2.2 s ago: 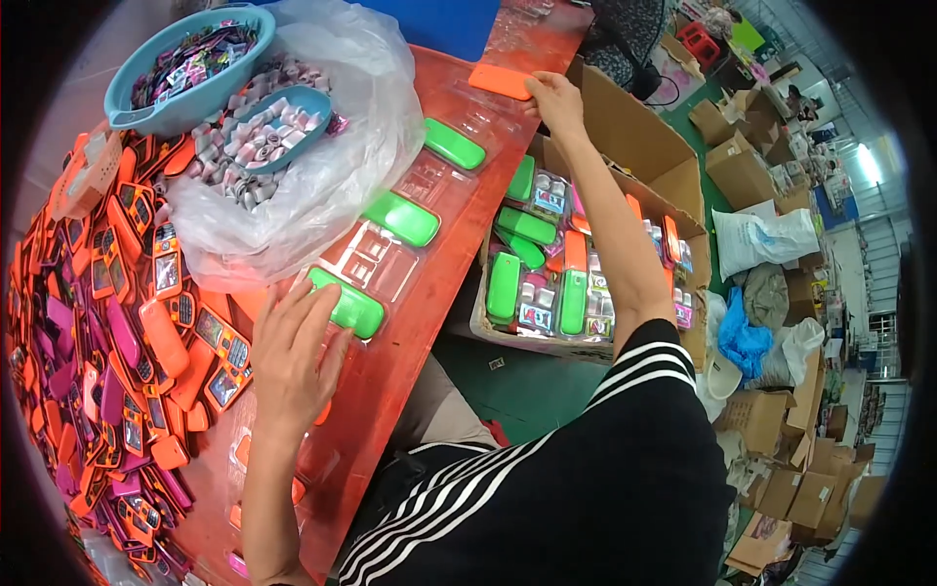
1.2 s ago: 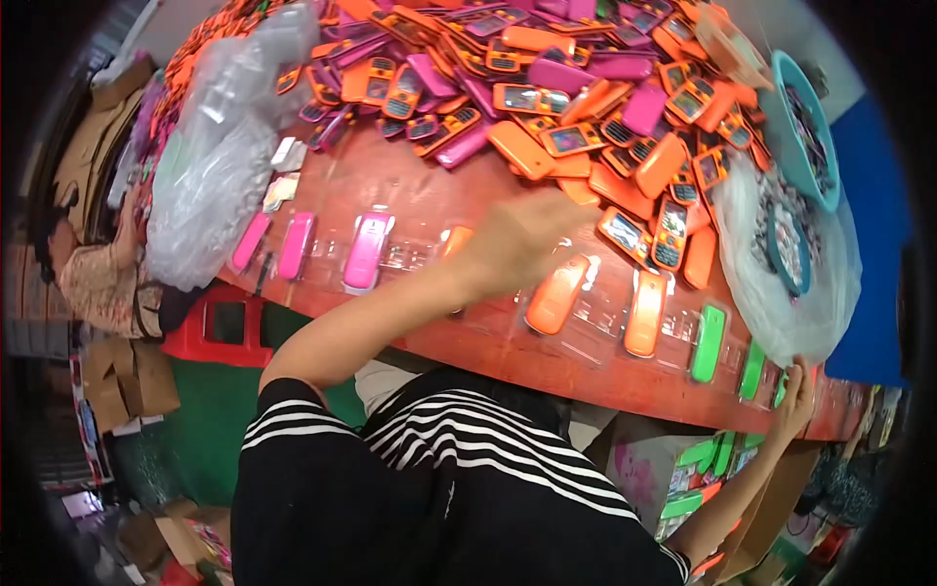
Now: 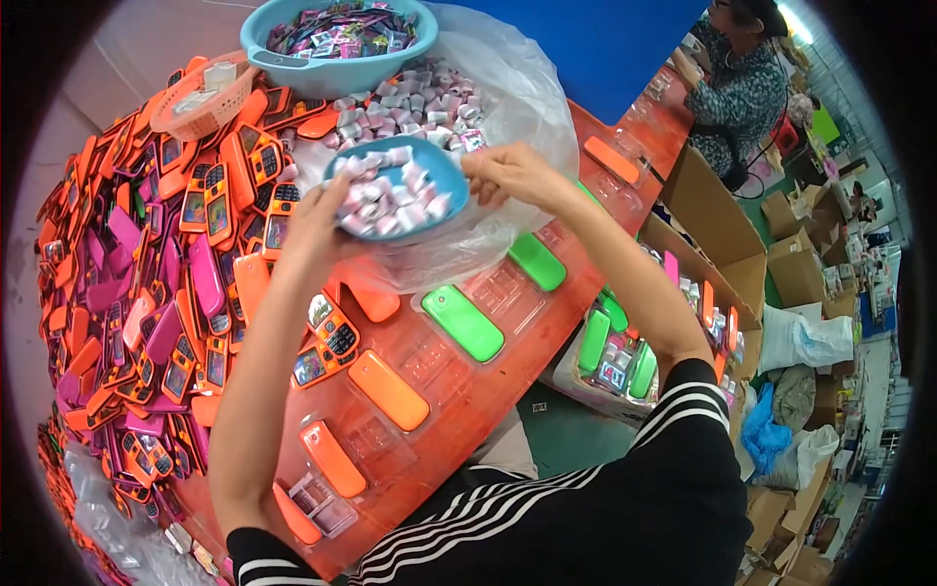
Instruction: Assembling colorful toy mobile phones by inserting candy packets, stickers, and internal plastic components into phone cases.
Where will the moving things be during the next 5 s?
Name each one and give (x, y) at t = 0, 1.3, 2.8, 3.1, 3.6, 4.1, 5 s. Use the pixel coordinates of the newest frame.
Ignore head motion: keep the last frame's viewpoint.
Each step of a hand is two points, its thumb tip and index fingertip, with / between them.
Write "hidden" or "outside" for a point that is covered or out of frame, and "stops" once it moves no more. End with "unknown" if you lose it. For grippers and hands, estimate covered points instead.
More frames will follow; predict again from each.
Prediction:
small blue bowl: (395, 189) (236, 193) hidden (268, 99) (389, 139) (388, 142) (304, 170)
clear plastic bag of candy rolls: (447, 154) (407, 89) (461, 175) stops
left hand: (343, 173)/(355, 182) (169, 234)/(187, 209) (340, 118)/(366, 64) (240, 112)/(213, 81) (335, 118)/(353, 118) (330, 143)/(352, 142) (258, 189)/(268, 180)
right hand: (465, 159)/(469, 180) outside (389, 144)/(389, 118) (402, 100)/(400, 96) (346, 118)/(345, 87) (395, 46)/(393, 39) (380, 153)/(377, 120)

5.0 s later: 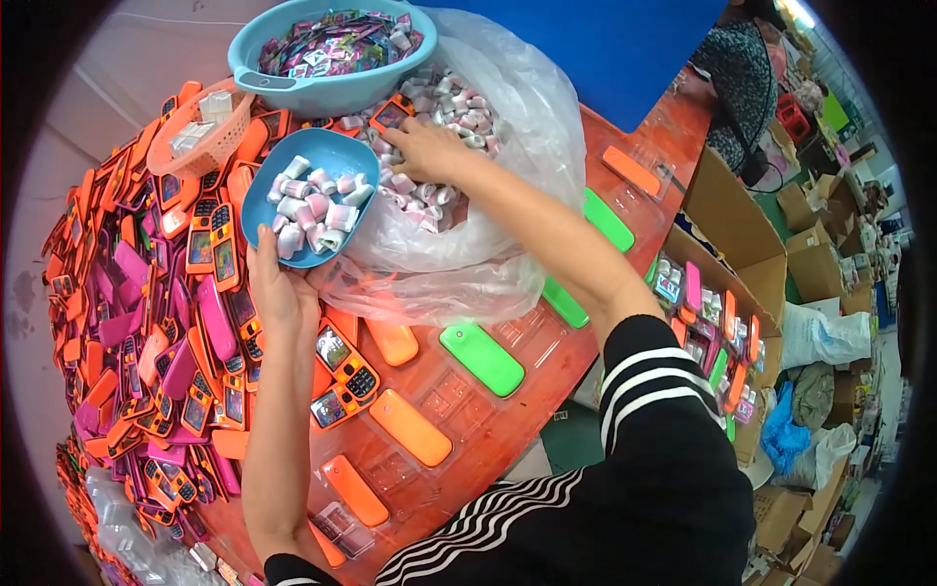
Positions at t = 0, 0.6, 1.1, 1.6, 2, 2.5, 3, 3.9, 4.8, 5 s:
small blue bowl: (310, 198) (379, 173) (391, 168) (443, 171) (543, 218) (581, 240) (585, 234) (605, 247) (591, 244) (596, 243)
pink and white candy roll: hidden hidden hidden hidden (675, 159) (638, 154) (640, 155) stops
left hand: (262, 224)/(273, 212) (328, 173)/(340, 165) (338, 185)/(347, 172) (382, 179)/(395, 160) (482, 217)/(481, 193) (530, 233)/(525, 216) (541, 227)/(534, 211) (561, 234)/(552, 218) (548, 234)/(541, 215) (556, 235)/(549, 218)
right hand: (389, 173)/(384, 137) (370, 123)/(357, 84) (448, 81)/(442, 67) (496, 169)/(505, 141) (670, 162)/(668, 154) (637, 151)/(637, 148) (644, 170)/(642, 159) (678, 143)/(669, 140) (646, 142)/(647, 132) (637, 235)/(625, 205)

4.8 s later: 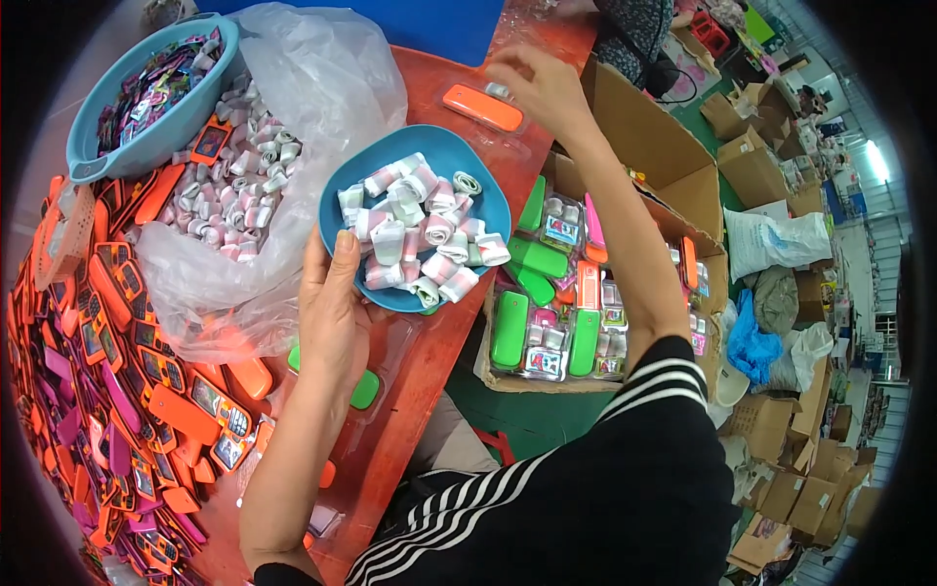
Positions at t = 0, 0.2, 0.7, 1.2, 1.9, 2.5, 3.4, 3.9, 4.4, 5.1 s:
small blue bowl: (414, 218) (417, 215) (379, 264) (373, 265) (386, 272) (386, 282) (339, 394) (350, 390) (378, 397) (368, 396)
pink and white candy roll: hidden hidden hidden hidden (486, 121) (480, 134) (466, 161) stops
pink and white candy roll: hidden hidden hidden hidden hidden hidden (422, 235) (409, 281) stops
left hand: (344, 229)/(350, 202) (350, 227)/(358, 202) (305, 287)/(315, 257) (301, 287)/(316, 256) (312, 293)/(324, 262) (315, 301)/(319, 262) (276, 425)/(280, 389) (289, 420)/(293, 376) (305, 426)/(308, 383) (306, 424)/(305, 378)
right hand: (492, 71)/(495, 59) (485, 186)/(460, 154) (472, 120)/(473, 114) (459, 144)/(474, 136) (492, 121)/(499, 109) (430, 184)/(422, 168) (426, 234)/(433, 219) (382, 353)/(358, 344) (434, 261)/(412, 255) (418, 245)/(416, 226)

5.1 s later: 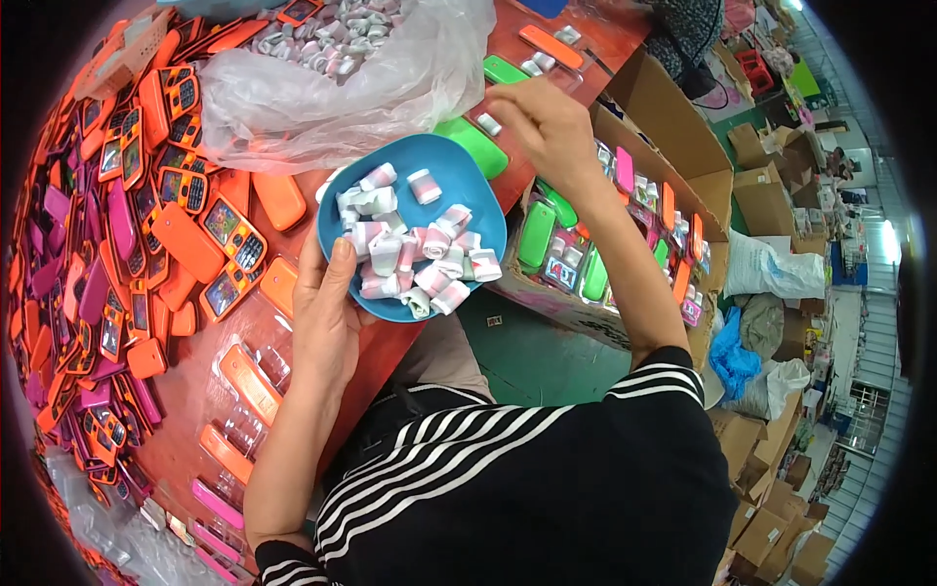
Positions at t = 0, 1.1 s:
small blue bowl: (411, 227) (337, 323)
left hand: (342, 237)/(346, 205) (281, 352)/(277, 309)
right hand: (492, 109)/(492, 97) (400, 191)/(399, 175)

